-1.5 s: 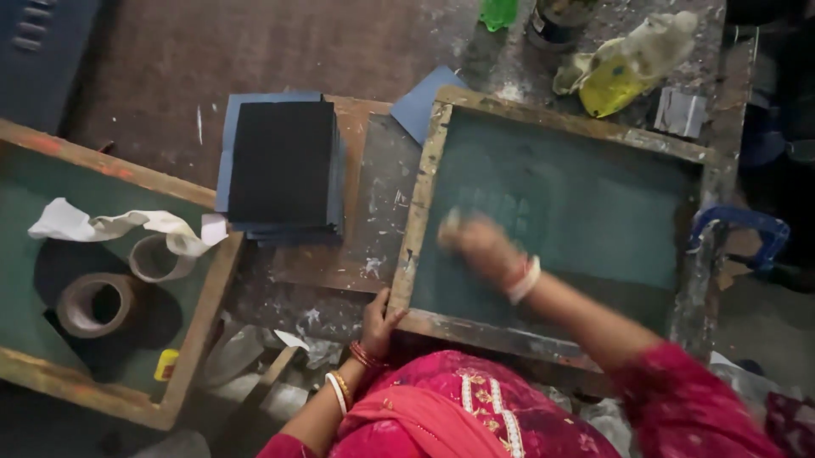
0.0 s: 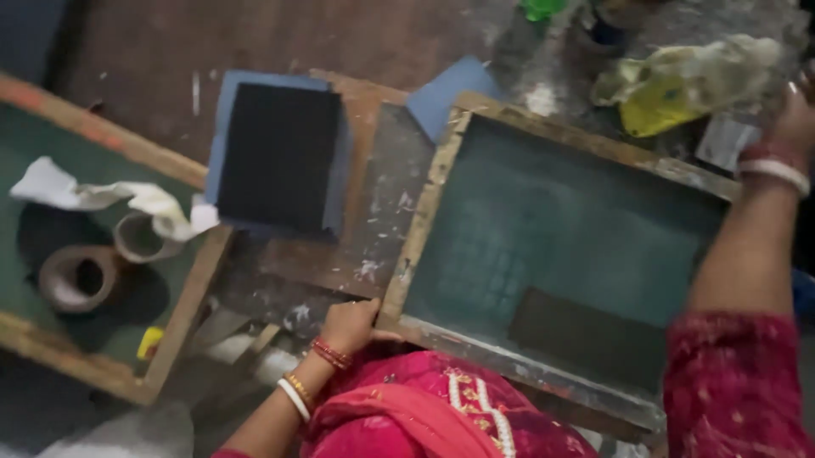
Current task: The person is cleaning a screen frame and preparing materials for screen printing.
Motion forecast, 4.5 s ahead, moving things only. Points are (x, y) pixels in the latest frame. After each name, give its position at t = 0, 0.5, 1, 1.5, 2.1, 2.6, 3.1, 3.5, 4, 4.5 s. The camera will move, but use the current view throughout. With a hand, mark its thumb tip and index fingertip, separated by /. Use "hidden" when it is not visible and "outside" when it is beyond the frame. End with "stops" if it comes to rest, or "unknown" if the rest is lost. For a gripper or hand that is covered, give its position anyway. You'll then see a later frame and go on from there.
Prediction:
brown tape roll: (79, 279) (79, 279) (79, 279) (124, 280) (342, 257) stops
wooden screen frame with orange paint stains: (89, 248) (89, 248) (89, 248) (89, 248) (89, 248) (152, 243) (173, 187) stops
left hand: (401, 336)/(370, 317) (429, 332)/(401, 311) (202, 295)/(186, 292) (168, 290)/(142, 285) (285, 307)/(271, 298) (180, 344)/(177, 348) (101, 317)/(118, 310) (278, 313)/(281, 313) (206, 319)/(194, 332) (55, 415)/(38, 417)
right hand: (806, 103)/(804, 89) (648, 224)/(649, 218) (600, 213)/(608, 222) (513, 272)/(511, 267) (486, 277)/(473, 267) (436, 328)/(423, 315) (477, 303)/(466, 292) (538, 281)/(513, 269) (483, 317)/(473, 306) (462, 323)/(451, 310)

